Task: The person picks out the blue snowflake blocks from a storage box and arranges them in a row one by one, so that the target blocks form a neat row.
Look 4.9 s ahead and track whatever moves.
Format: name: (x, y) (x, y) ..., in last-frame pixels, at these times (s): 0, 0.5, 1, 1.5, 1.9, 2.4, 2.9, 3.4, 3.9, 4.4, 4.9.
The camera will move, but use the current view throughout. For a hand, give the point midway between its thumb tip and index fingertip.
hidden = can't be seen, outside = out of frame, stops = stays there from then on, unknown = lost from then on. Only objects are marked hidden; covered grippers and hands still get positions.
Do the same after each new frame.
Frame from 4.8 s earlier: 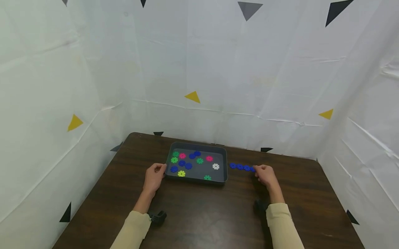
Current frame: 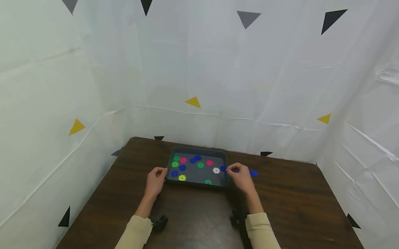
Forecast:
blue snowflake block: (224, 169) (243, 168) (256, 167) (262, 170) (263, 173) stops
right hand: (228, 167) (245, 166) (258, 165) (263, 168) (265, 172) (263, 173) (262, 174) (264, 173) (265, 173) (261, 171) (238, 161)

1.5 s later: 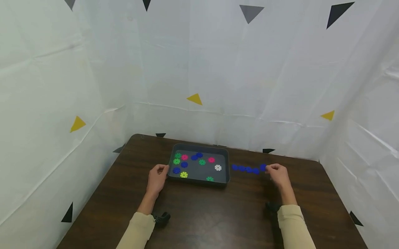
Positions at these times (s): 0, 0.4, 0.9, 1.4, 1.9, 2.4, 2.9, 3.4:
right hand: (265, 166) (267, 169) (265, 170) (264, 171) (266, 170) (267, 170) (263, 168) (239, 159)

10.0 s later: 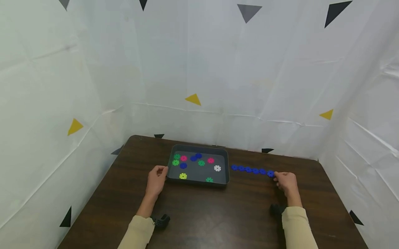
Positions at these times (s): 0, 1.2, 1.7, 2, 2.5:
right hand: (272, 173) (275, 171) (270, 168) (253, 163) (230, 157)

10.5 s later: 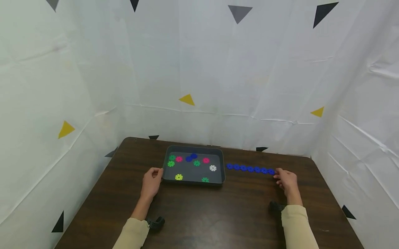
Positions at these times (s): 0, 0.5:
right hand: (273, 169) (252, 159)

